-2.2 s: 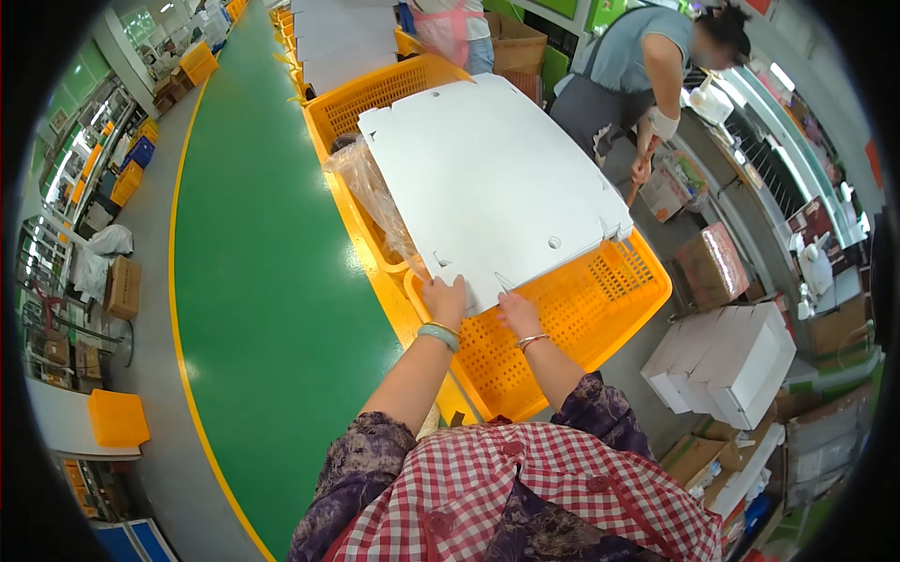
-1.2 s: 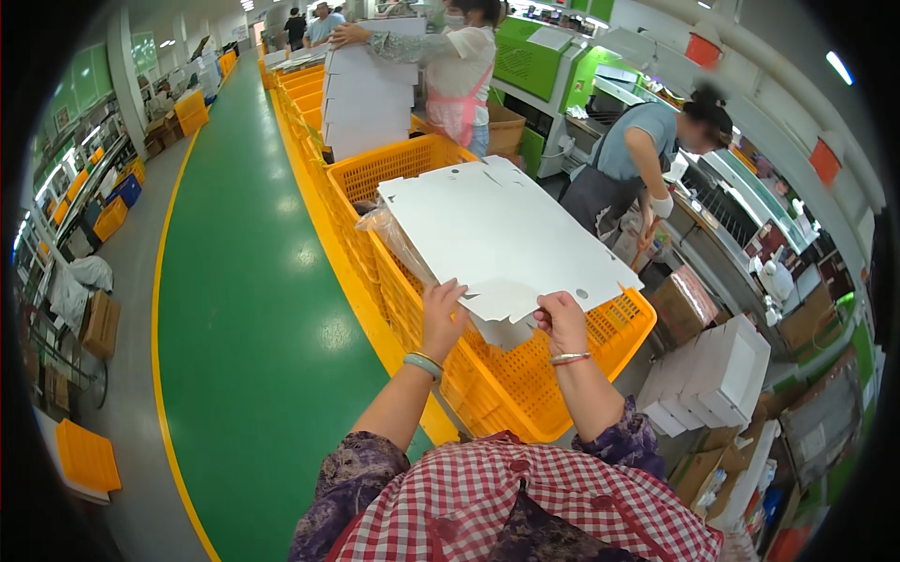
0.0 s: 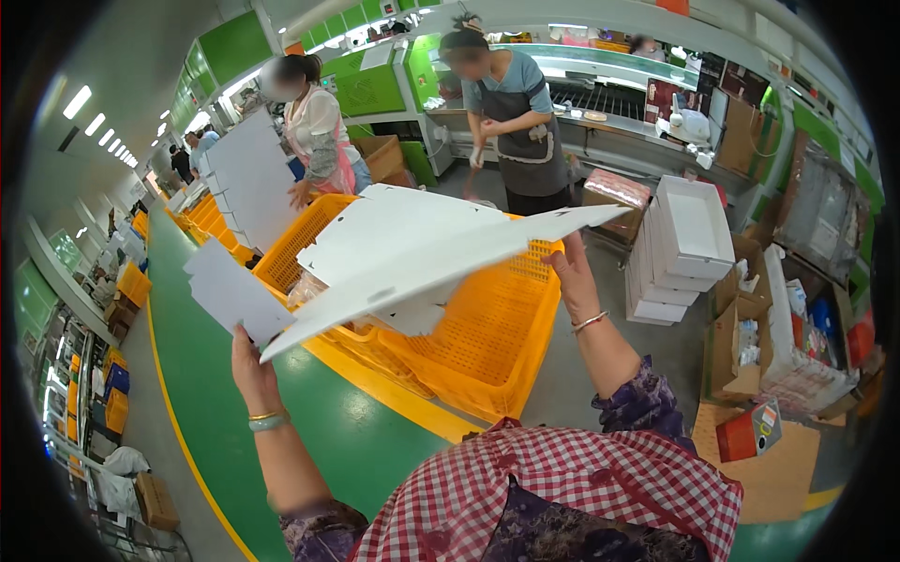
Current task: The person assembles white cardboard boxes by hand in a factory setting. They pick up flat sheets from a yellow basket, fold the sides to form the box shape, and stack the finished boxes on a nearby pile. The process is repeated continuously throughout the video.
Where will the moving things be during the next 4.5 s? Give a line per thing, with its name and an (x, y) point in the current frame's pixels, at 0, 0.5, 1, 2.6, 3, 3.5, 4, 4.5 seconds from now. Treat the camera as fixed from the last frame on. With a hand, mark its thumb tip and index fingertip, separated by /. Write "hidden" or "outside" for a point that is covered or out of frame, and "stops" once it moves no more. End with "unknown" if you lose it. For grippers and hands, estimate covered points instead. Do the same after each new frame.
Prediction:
white cardboard box blank: (429, 267) (433, 340) (439, 368) (447, 413) (449, 456) (466, 466) (475, 463) (472, 441)
left hand: (235, 329)/(245, 315) (295, 355)/(301, 358) (358, 362)/(350, 360) (399, 404)/(393, 393) (417, 435)/(408, 425) (432, 445)/(422, 432) (436, 444)/(425, 433) (403, 456)/(408, 381)
right hand: (550, 252)/(565, 219) (551, 288)/(559, 278) (526, 323)/(534, 311) (519, 372)/(531, 356) (503, 449)/(522, 428) (516, 472)/(536, 454) (522, 473)/(543, 461) (595, 435)/(604, 402)

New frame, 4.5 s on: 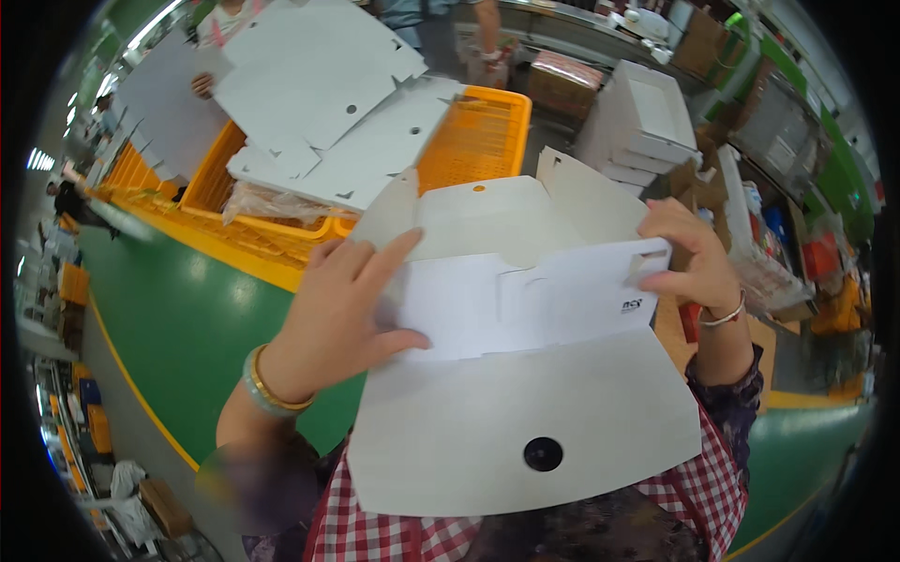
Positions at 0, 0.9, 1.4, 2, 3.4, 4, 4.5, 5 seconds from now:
white cardboard box blank: (509, 309) (510, 287) (530, 259) (483, 221) (550, 225) (470, 172) (453, 172) (456, 167)
left hand: (418, 352)/(412, 241) (422, 304)/(384, 207) (387, 348)/(369, 230) (341, 254)/(345, 239) (493, 333)/(478, 317) (436, 293)/(439, 290) (427, 295)/(428, 291) (420, 293)/(415, 286)
right hand: (642, 285)/(647, 246) (607, 293)/(646, 201) (664, 340)/(627, 244) (599, 239)/(603, 219) (648, 312)/(663, 298) (530, 287)/(529, 284) (519, 280)/(514, 275) (507, 282)/(507, 266)

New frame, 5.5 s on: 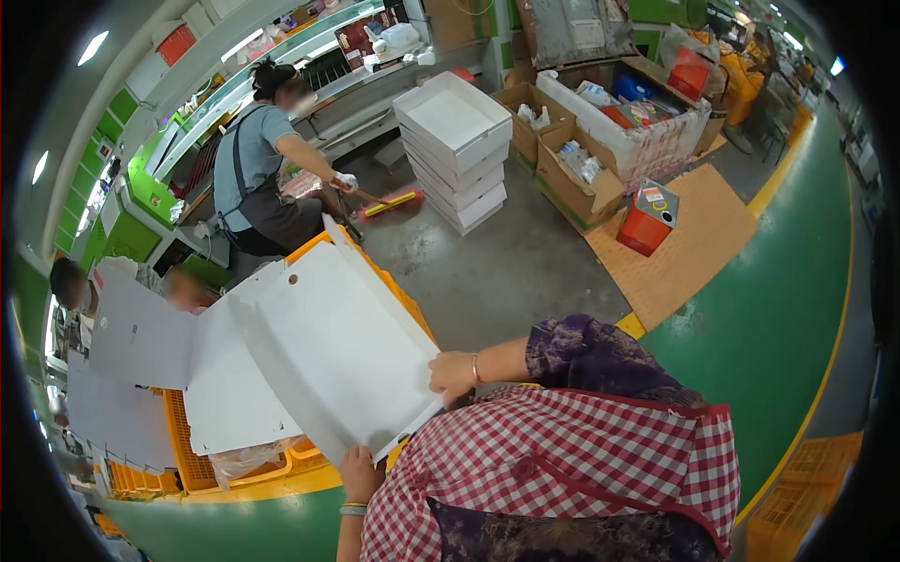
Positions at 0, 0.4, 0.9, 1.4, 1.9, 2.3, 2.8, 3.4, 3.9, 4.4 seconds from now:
white cardboard box blank: (337, 344) (343, 345) (331, 355) (323, 360) (325, 363) (326, 361) (335, 366) (336, 373) (341, 377) (360, 393)
left hand: (381, 461)/(368, 459) (378, 454)/(367, 451) (373, 481)/(364, 472) (376, 487)/(368, 483) (373, 485)/(364, 482) (376, 487)/(368, 484) (373, 480)/(368, 481) (367, 478)/(363, 475) (377, 489)/(367, 483) (379, 497)/(373, 488)
right hand: (449, 407)/(447, 391) (451, 406)/(450, 392) (453, 407)/(453, 398) (453, 408)/(452, 397) (454, 407)/(453, 396) (456, 408)/(458, 397) (457, 407)/(460, 401) (448, 406)/(437, 402) (455, 412)/(442, 409) (458, 424)/(443, 420)

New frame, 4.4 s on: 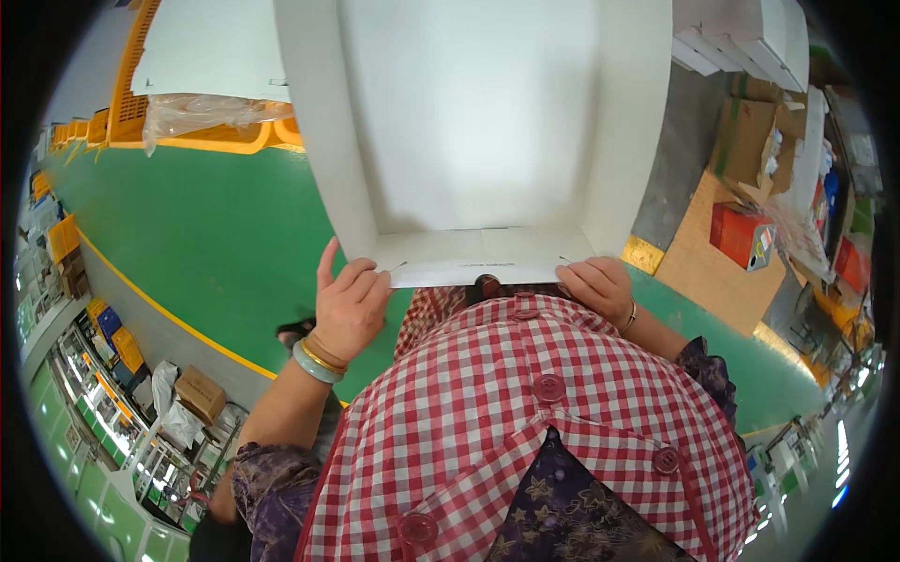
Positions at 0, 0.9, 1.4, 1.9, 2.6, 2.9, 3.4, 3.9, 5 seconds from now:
white cardboard box blank: (475, 119) (478, 102) (485, 58) (547, 57) (709, 263) (544, 426) (492, 529) (467, 535) (437, 532)
left hand: (384, 289)/(387, 278) (451, 263)/(459, 245) (389, 255)/(384, 249) (485, 277)/(509, 259) (261, 49)/(288, 6) (217, 86)/outside (463, 510)/(447, 495) (419, 539)/(421, 531) (447, 509)/(451, 504)
right hand: (570, 287)/(564, 272) (521, 263)/(522, 249) (532, 239)/(538, 233) (357, 103)/(395, 63) (659, 452)/(673, 424) (641, 469)/(649, 455) (557, 538)/(584, 537) (536, 535)/(565, 527) (459, 542)/(494, 543)

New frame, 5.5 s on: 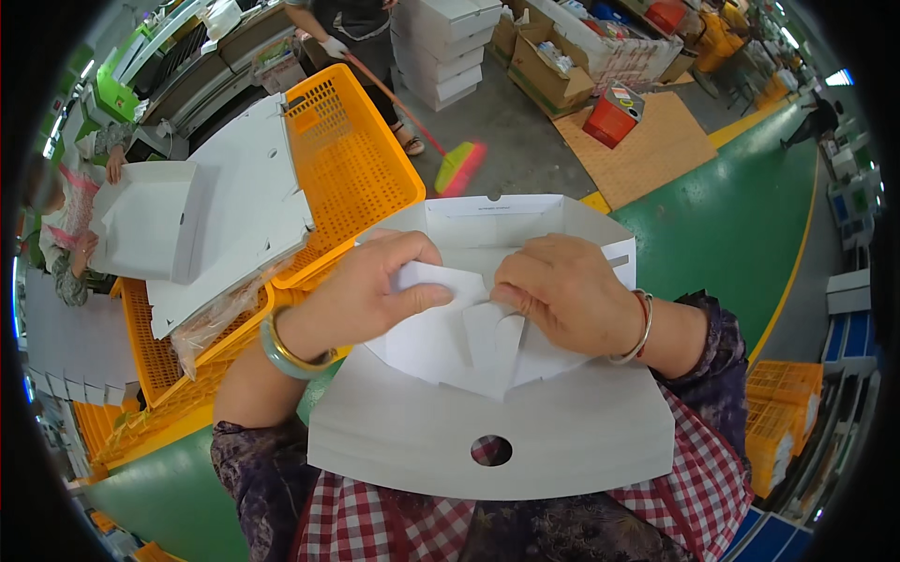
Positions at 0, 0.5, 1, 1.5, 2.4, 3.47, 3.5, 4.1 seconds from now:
white cardboard box blank: (489, 344) (488, 322) (486, 312) (477, 287) (386, 151) (380, 138) (380, 137) (391, 127)
left hand: (444, 308)/(433, 276) (429, 316)/(397, 265) (388, 304)/(370, 221) (350, 223)/(338, 225) (229, 144)/(235, 126) (252, 206)/(236, 179) (255, 199)/(241, 173) (284, 221)/(261, 174)
right hand: (503, 293)/(514, 289) (543, 294)/(560, 245) (555, 287)/(568, 241) (581, 213)/(587, 202) (520, 124)/(524, 92) (522, 118)/(525, 87) (521, 112)/(524, 85) (521, 106)/(512, 89)

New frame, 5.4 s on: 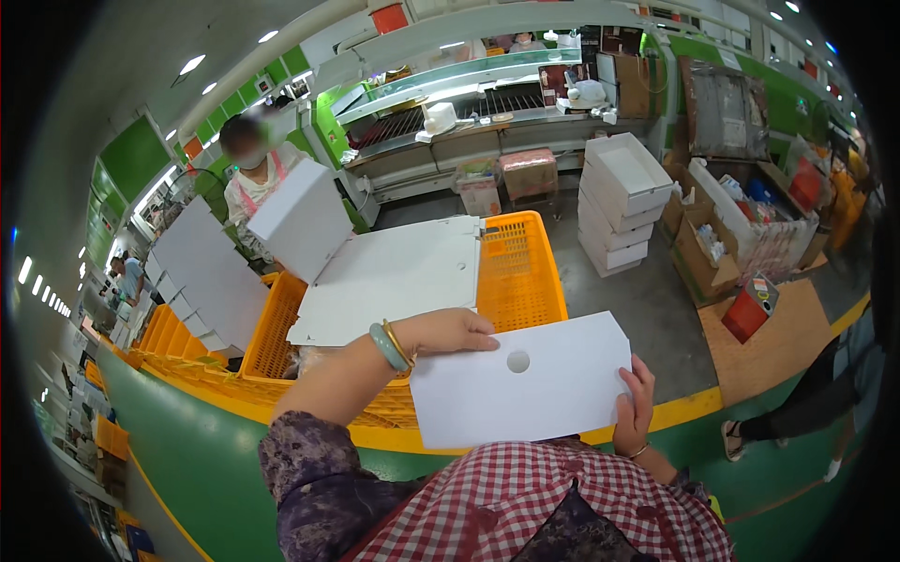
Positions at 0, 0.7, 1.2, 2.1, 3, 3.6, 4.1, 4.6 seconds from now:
white cardboard box blank: (520, 382) (522, 396) (568, 365) (516, 305) (490, 315) stops
left hand: (496, 346)/(487, 356) (508, 388)/(514, 386) (505, 427)/(494, 411) (523, 395)/(518, 397) (541, 389)/(532, 393) (543, 387)/(535, 392) (545, 386)/(541, 390) (553, 384)/(549, 389)
right hand: (624, 399)/(623, 374) (588, 396)/(593, 374) (638, 444)/(650, 434) (590, 349)/(589, 346) (574, 330)/(565, 325) (583, 314)/(579, 317) stops

